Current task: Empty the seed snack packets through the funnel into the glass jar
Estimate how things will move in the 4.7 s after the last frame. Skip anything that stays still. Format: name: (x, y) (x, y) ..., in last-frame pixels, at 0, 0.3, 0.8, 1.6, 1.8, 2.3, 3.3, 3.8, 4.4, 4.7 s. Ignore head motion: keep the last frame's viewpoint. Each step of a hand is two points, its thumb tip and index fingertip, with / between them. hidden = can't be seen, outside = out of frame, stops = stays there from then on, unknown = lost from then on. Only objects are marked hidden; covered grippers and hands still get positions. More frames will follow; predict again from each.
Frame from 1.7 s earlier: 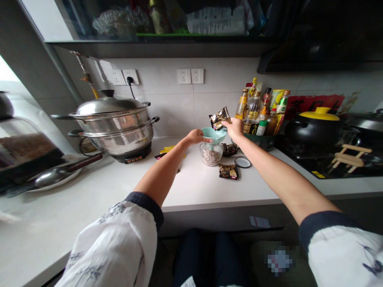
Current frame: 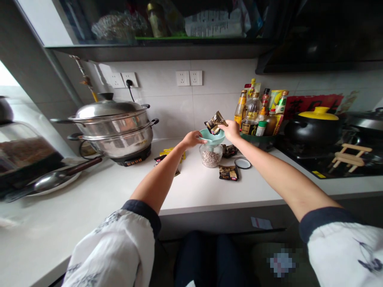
black and gold snack packet: (215, 123) (221, 112) (217, 120) (218, 122) (217, 124) (216, 124) (213, 125) (213, 123) (213, 127) (213, 127)
left hand: (207, 143)/(202, 140) (207, 143)/(202, 139) (208, 143)/(204, 138) (209, 128)/(208, 118) (211, 126)/(211, 123) (210, 122)/(208, 124) (212, 119)/(212, 118) (214, 113)/(211, 121) (211, 120)/(211, 122) (210, 119)/(209, 122)
right hand: (219, 123)/(223, 127) (222, 118)/(225, 124) (220, 122)/(222, 126) (221, 122)/(223, 120) (221, 123)/(220, 120) (221, 116)/(223, 121) (214, 120)/(216, 121) (213, 117)/(215, 118) stops

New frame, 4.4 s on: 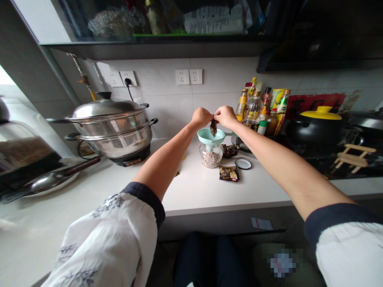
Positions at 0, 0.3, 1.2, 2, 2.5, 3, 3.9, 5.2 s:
black and gold snack packet: (214, 126) (213, 126) (216, 114) (216, 124) (217, 124) (217, 123) (218, 121) (215, 120)
left hand: (211, 119)/(211, 122) (211, 118)/(210, 121) (209, 109)/(211, 113) (199, 134)/(201, 133) (198, 135)/(200, 136) unknown
right hand: (214, 118)/(213, 121) (215, 117)/(213, 120) (219, 113)/(216, 116) (217, 126)/(221, 120) (218, 126)/(221, 119) (218, 125)/(220, 122) (218, 124)/(221, 120) (218, 122)/(219, 118)

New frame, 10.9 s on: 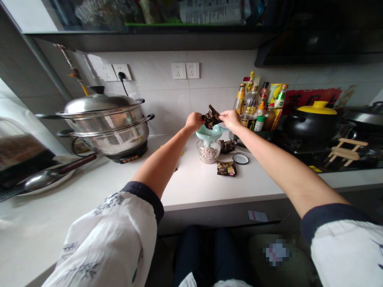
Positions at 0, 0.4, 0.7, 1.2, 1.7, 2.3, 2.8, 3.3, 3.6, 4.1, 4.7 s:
black and gold snack packet: (211, 117) (211, 118) (212, 118) (211, 119) (211, 117) (212, 114) (217, 116) (216, 121) (230, 117) (238, 158) (230, 166)
left hand: (203, 123)/(202, 124) (203, 124)/(201, 124) (202, 124)/(200, 124) (202, 122)/(202, 124) (202, 121)/(202, 121) (201, 127)/(201, 127) (203, 127)/(200, 134) (202, 127)/(200, 132) (196, 127)/(195, 126) (188, 155)/(186, 150) (188, 167)/(189, 163)
right hand: (219, 117)/(218, 116) (220, 118)/(219, 116) (221, 118)/(220, 117) (220, 119)/(219, 118) (217, 119)/(217, 116) (221, 117)/(222, 119) (226, 121)/(226, 124) (226, 122)/(226, 126) (236, 123)/(240, 117) (243, 161)/(247, 156) (241, 161)/(239, 170)

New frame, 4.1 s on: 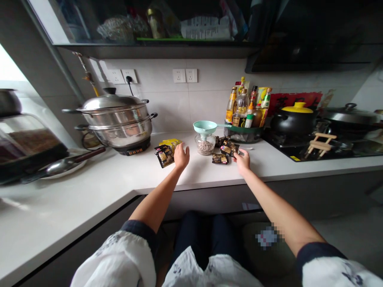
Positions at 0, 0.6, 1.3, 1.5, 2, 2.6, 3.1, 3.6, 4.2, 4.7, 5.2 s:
black and gold snack packet: (229, 148) (222, 154) stops
black and gold snack packet: (165, 158) (165, 158) (166, 157) (163, 158) (163, 156) (167, 157) (172, 154) (193, 132) (216, 117) (217, 113) (215, 113)
left hand: (187, 148)/(185, 144) (187, 158)/(187, 155) (167, 158)/(166, 153) (161, 158)/(156, 156) (165, 161)/(163, 163) (169, 162)/(166, 160) (176, 157)/(173, 157) (195, 137)/(191, 137) (201, 126)/(197, 126) (202, 133)/(198, 123) (203, 133)/(198, 130)
right hand: (234, 152)/(238, 149) (232, 152)/(231, 160) (205, 153)/(202, 154) (188, 156)/(186, 154) (175, 162)/(176, 156) (178, 160)/(179, 156) (187, 158)/(184, 150) (203, 143)/(197, 134) (215, 125)/(214, 122) (216, 122)/(218, 121) (215, 118)/(218, 117)

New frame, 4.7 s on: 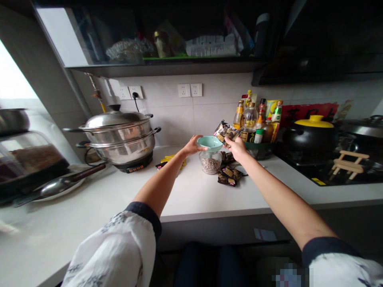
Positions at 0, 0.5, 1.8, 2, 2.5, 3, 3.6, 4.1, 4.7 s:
black and gold snack packet: (226, 132) (224, 132) (219, 129) stops
left hand: (208, 150)/(203, 138) (209, 149)/(204, 146) stops
right hand: (224, 138)/(225, 136) (222, 133)/(225, 132) (219, 132)/(222, 130) (218, 131)/(221, 129) (218, 132)/(221, 131) (220, 130)/(222, 129) (220, 132)/(221, 131) stops

